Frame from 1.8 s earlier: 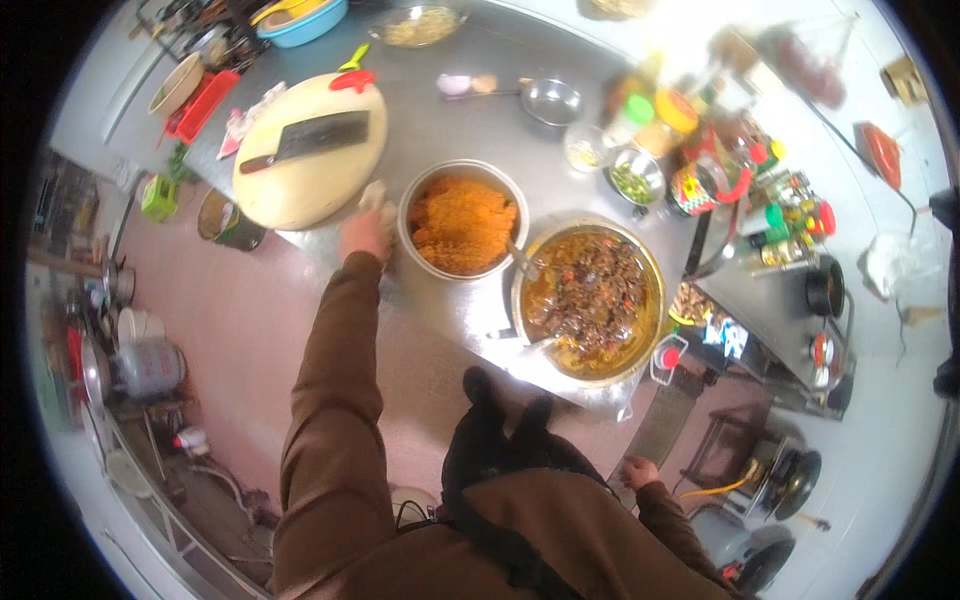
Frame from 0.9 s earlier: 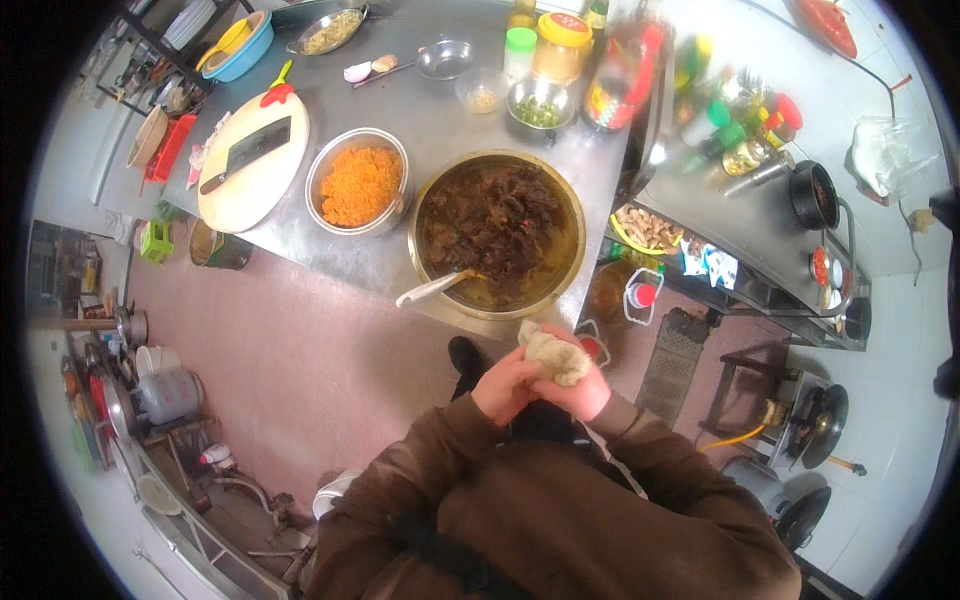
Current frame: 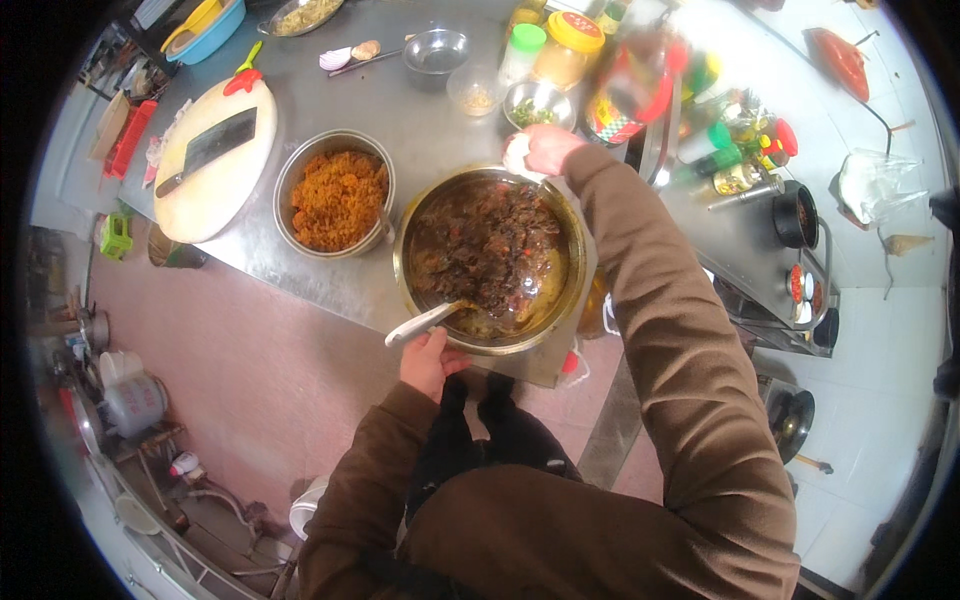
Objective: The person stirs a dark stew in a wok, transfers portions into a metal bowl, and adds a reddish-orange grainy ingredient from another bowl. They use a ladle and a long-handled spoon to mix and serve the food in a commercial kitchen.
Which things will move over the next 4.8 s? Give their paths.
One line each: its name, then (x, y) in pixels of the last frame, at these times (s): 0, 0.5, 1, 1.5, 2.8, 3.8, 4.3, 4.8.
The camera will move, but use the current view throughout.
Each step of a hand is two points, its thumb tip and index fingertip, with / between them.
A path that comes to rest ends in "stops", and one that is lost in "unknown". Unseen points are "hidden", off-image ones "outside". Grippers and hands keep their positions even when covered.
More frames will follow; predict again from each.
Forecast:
white wiping cloth: (519, 156) (584, 294) (575, 325) (433, 178) (537, 307) (497, 309) stops
large metal bowl of dark stew: (489, 259) (490, 259) (491, 258) (496, 261) (495, 214) (494, 187) stops
metal bowl of orange grainy food: (334, 193) (334, 193) (334, 193) (334, 193) (334, 193) (338, 193) (323, 261) (456, 442)
thin long-handled metal spoon: (386, 225) (386, 225) (386, 225) (386, 225) (386, 225) (386, 225) (371, 318) (430, 393)
left hand: (440, 329)/(453, 328) (441, 323)/(457, 324) (443, 320)/(455, 324) (451, 306)/(460, 315) (498, 324)/(503, 315) (313, 234)/(316, 229) (296, 302)/(296, 290) (391, 436)/(387, 416)
right hand: (530, 159)/(514, 157) (580, 305)/(581, 287) (575, 325)/(566, 310) (449, 180)/(430, 183) (532, 308)/(541, 281) (515, 322)/(523, 293) (569, 391)/(565, 382) (488, 480)/(495, 436)

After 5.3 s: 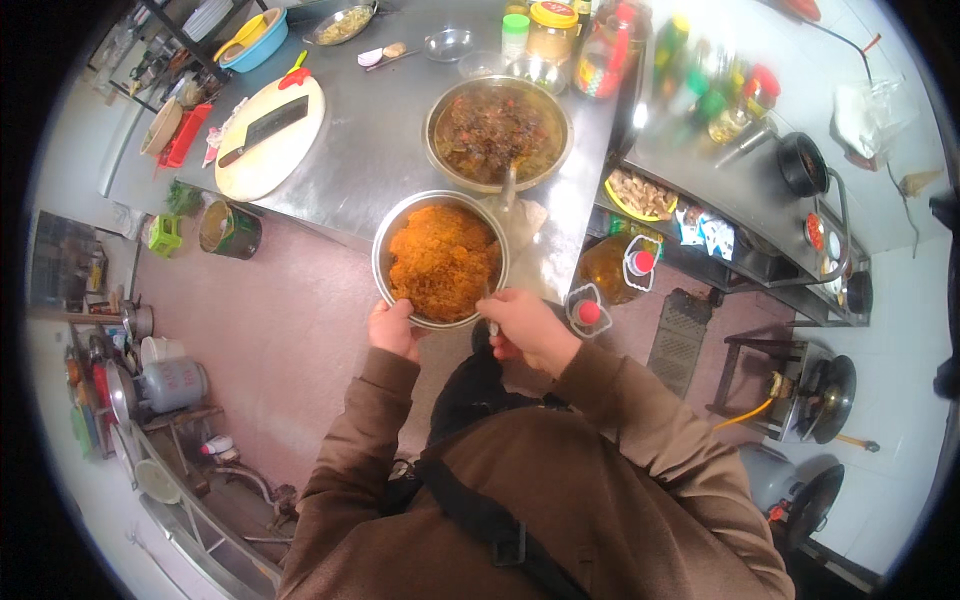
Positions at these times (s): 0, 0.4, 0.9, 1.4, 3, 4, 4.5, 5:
metal bowl of orange grainy food: (439, 258) (373, 237) (365, 215) (364, 214) (369, 212) stops
thin long-handled metal spoon: (492, 315) (401, 234) (371, 209) hidden (394, 212) (397, 200) (387, 193) (389, 194)
left hand: (409, 304)/(413, 283) (365, 287)/(366, 269) (378, 260)/(376, 248) (378, 257)/(379, 249) stops
right hand: (479, 306)/(481, 311) (418, 250)/(416, 258) (399, 232)/(408, 230) (404, 251)/(403, 235) (452, 242)/(434, 219) (462, 240)/(445, 218) (462, 238)/(449, 219) (465, 244)/(455, 226)

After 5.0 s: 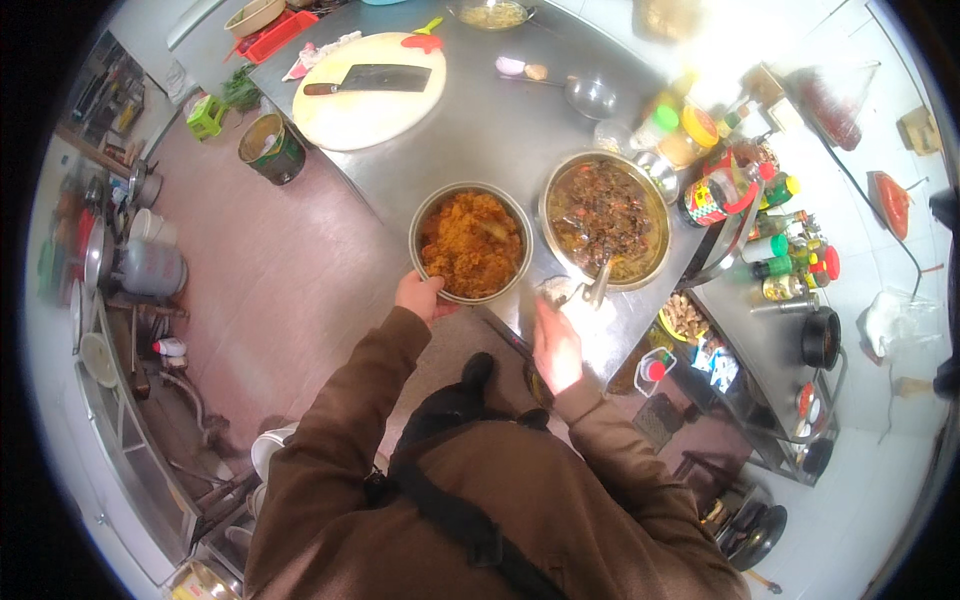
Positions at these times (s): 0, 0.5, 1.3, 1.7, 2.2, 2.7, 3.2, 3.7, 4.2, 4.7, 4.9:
metal bowl of orange grainy food: (471, 243) (469, 240) (470, 241) (465, 241) (462, 239) (462, 240) (464, 237) (464, 237) (463, 236) (469, 258) (482, 300)
wide-handled metal ladle: (602, 280) (602, 280) (602, 280) (602, 280) (602, 280) (601, 278) (623, 265) (647, 219) (629, 227) (574, 240) (553, 304)
thin long-handled metal spoon: (514, 258) (513, 250) (508, 256) (519, 255) (675, 249) (661, 254) (661, 254) (661, 254) hidden hidden hidden
left hand: (440, 278)/(444, 268) (439, 277)/(443, 267) (438, 276)/(441, 269) (435, 275)/(437, 269) (431, 276)/(435, 266) (429, 274)/(431, 267) (429, 271)/(430, 263) (431, 270)/(431, 264) (430, 269)/(432, 261) (423, 277)/(429, 269) (431, 313)/(440, 307)
right hand: (543, 321)/(542, 300) (547, 318)/(543, 295) (544, 317)/(543, 298) (544, 307)/(531, 302) (666, 273)/(668, 261) (599, 297)/(617, 282) (638, 287)/(637, 288) (678, 253)/(672, 240) (640, 275)/(643, 265) (602, 290)/(589, 284) (586, 358)/(582, 343)

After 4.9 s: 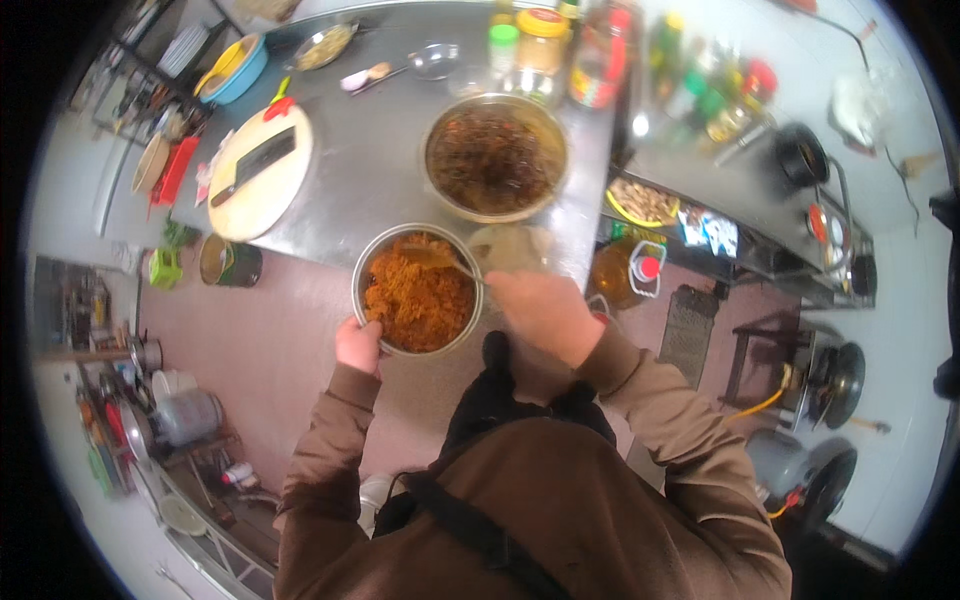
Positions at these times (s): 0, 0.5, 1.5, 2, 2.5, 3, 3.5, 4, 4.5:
metal bowl of orange grainy food: (417, 289) (652, 367) (845, 382) (846, 381) (849, 377) (846, 373) stops
wide-handled metal ladle: (447, 261) (720, 381) (861, 396) (848, 397) (842, 392) (857, 381) (848, 393) (853, 390) (844, 397)
left hand: (378, 324)/(384, 314) (624, 370)/(637, 355) (855, 361)/(856, 358) (858, 370)/(858, 367) (856, 370)/(858, 370) (857, 366)/(857, 366) (857, 369)/(857, 367) stops
right hand: (508, 293)/(498, 281) (707, 416)/(720, 394) (849, 408)/(852, 404) (844, 403)/(840, 401) (839, 392)/(837, 390) (851, 384)/(846, 384) (839, 397)/(834, 400) (845, 395)/(839, 396) (836, 400)/(832, 401)

